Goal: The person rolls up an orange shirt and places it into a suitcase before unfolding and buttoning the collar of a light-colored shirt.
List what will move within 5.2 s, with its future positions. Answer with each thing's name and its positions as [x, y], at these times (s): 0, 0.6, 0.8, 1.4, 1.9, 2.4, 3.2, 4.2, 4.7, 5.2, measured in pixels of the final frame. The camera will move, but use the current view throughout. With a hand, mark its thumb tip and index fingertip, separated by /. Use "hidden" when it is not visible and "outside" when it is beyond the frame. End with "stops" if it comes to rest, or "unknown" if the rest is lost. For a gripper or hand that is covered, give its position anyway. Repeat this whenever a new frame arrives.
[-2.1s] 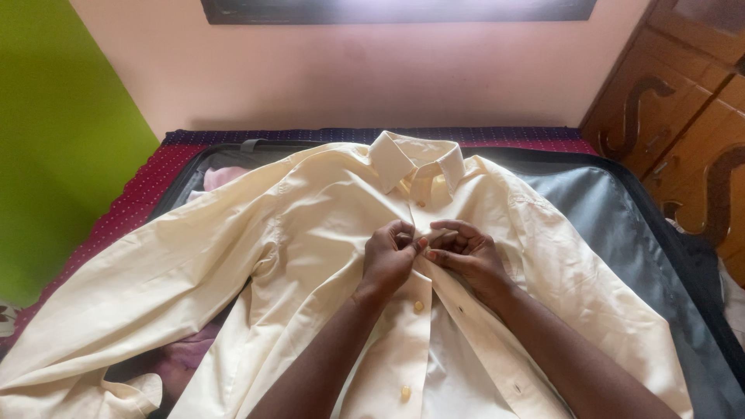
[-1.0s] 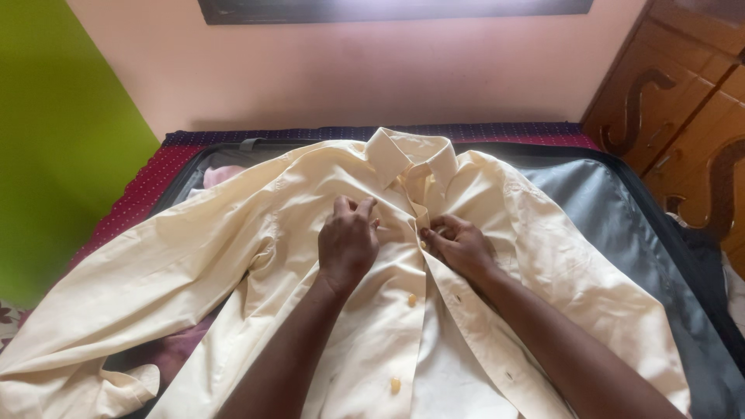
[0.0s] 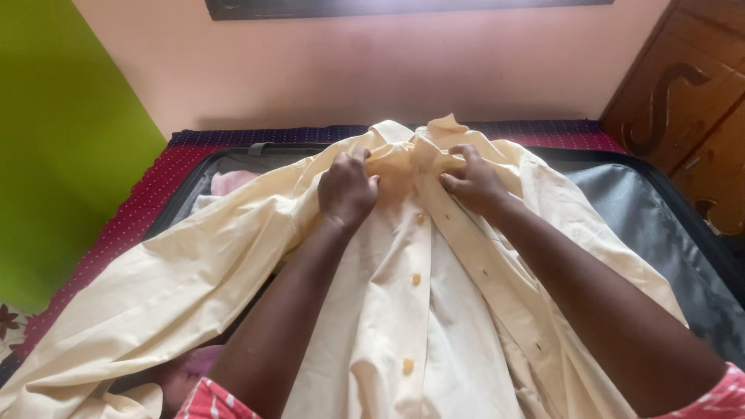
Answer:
cream long-sleeved button-up shirt: [407, 262] [409, 271] [411, 271] [412, 271] [412, 280] [416, 294] [412, 330] [414, 347] [416, 346] [414, 340]
left hand: [375, 176]/[365, 155] [424, 225]/[424, 226] [419, 230]/[425, 227] [424, 226]/[423, 227] [421, 230]/[420, 233] [421, 236]/[414, 234] [421, 279]/[415, 275] [427, 298]/[426, 286] stops
right hand: [443, 176]/[450, 153] [437, 226]/[442, 221] [438, 234]/[446, 220] [454, 228]/[464, 219] [465, 222]/[474, 225] [450, 219]/[447, 222] [436, 279]/[444, 266] [449, 293]/[458, 273] [459, 290]/[456, 271] [443, 291]/[451, 270]

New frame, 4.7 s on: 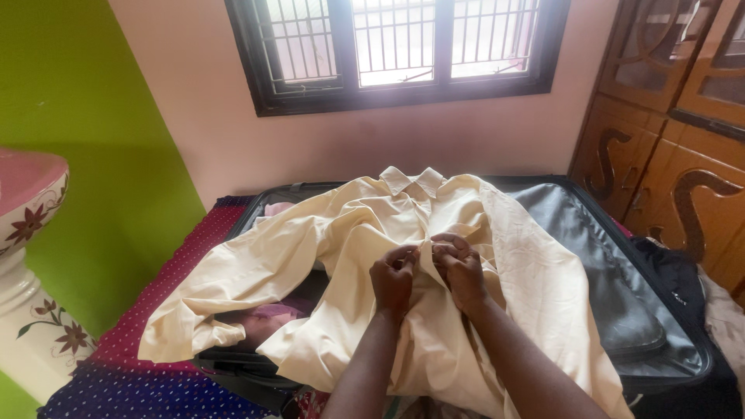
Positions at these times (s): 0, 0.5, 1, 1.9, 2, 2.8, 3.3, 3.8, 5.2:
left hand: [413, 252]/[414, 246] [414, 253]/[416, 247] [417, 256]/[415, 250] [417, 260]/[406, 245] [417, 260]/[406, 245] [402, 268]/[407, 261] [408, 276]/[411, 269] [423, 284]/[422, 252] [412, 271]/[395, 253]
right hand: [436, 248]/[434, 239] [428, 257]/[432, 244] [421, 263]/[428, 248] [423, 264]/[426, 256] [424, 263]/[426, 255] [438, 254]/[452, 263] [439, 255]/[432, 257] [430, 260]/[431, 253] [425, 263]/[422, 264]

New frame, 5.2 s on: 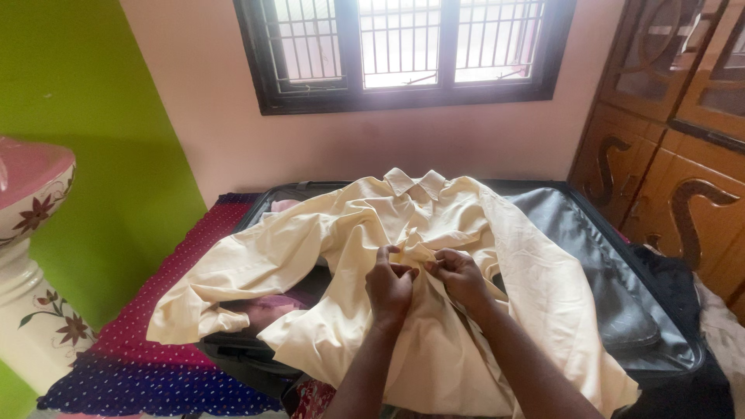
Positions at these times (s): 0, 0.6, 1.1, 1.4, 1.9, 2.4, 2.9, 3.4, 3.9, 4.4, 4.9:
right hand: [427, 262]/[424, 263] [428, 266]/[424, 264] [429, 265]/[427, 259] [435, 262]/[427, 261] [426, 273]/[425, 264] [422, 278]/[426, 266] stops

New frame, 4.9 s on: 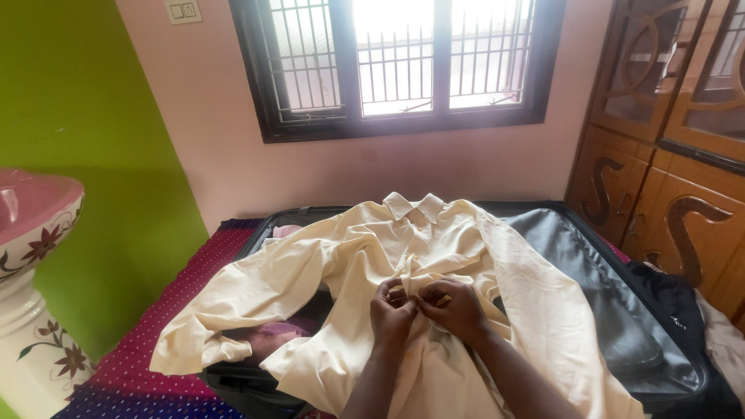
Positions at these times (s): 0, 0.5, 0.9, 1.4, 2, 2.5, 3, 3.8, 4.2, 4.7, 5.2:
left hand: [415, 298]/[405, 281] [414, 296]/[404, 277] [413, 294]/[403, 276] [408, 293]/[391, 275] [414, 294]/[390, 272] [411, 293]/[399, 281] [418, 294]/[409, 284] [411, 312]/[423, 309] [423, 316]/[425, 307] [417, 307]/[417, 296] [423, 313]/[421, 308]
right hand: [421, 303]/[423, 294] [422, 297]/[420, 290] [423, 295]/[422, 287] [421, 304]/[423, 292] [422, 297]/[422, 289] [418, 311]/[421, 292] [425, 294]/[429, 285] [453, 273]/[444, 271] [443, 273]/[439, 279] [441, 325]/[458, 325] [450, 325]/[457, 323]

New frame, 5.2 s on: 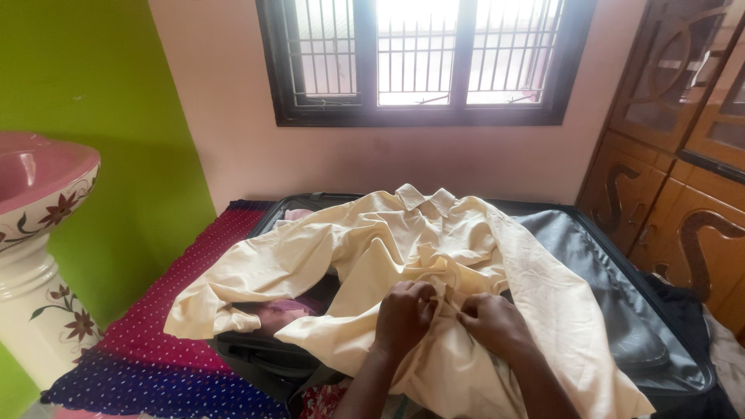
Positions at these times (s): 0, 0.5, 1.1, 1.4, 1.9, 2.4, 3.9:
cream long-sleeved button-up shirt: [426, 299] [425, 300] [423, 298] [424, 298] [424, 297] [414, 285] [412, 282]
left hand: [433, 302]/[431, 297] [435, 303]/[432, 293] [435, 301]/[437, 293] [436, 302]/[436, 294] [436, 301]/[435, 294] [432, 275]/[431, 271] [424, 263]/[411, 247]
right hand: [459, 316]/[465, 315] [456, 288]/[455, 279] [450, 296]/[450, 281] [451, 293]/[450, 280] [451, 293]/[455, 276] [444, 271]/[440, 254] [436, 270]/[435, 264]

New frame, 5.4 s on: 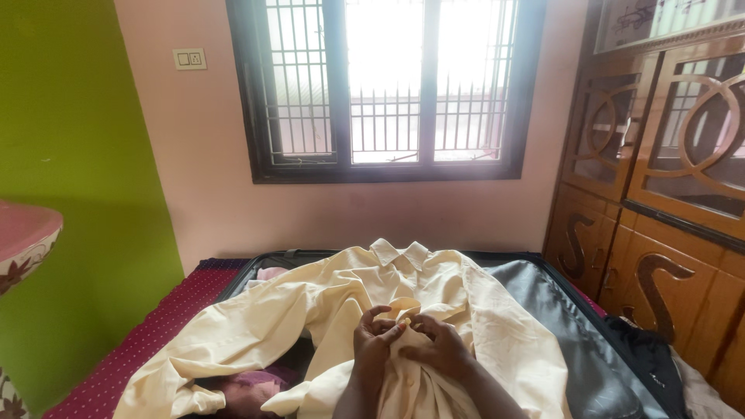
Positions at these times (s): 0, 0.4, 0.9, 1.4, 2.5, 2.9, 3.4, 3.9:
left hand: [400, 324]/[391, 308] [407, 323]/[403, 320] [436, 364]/[439, 360] [436, 360]/[431, 362] [414, 338]/[410, 337] [412, 338]/[409, 337] [414, 338]/[411, 338] [416, 336]/[415, 337]
right hand: [403, 350]/[410, 318] [422, 328]/[416, 330] [446, 303]/[434, 303] [449, 297]/[451, 294] [426, 334]/[424, 328] [427, 340]/[421, 323] [430, 334]/[424, 329] [426, 340]/[425, 335]

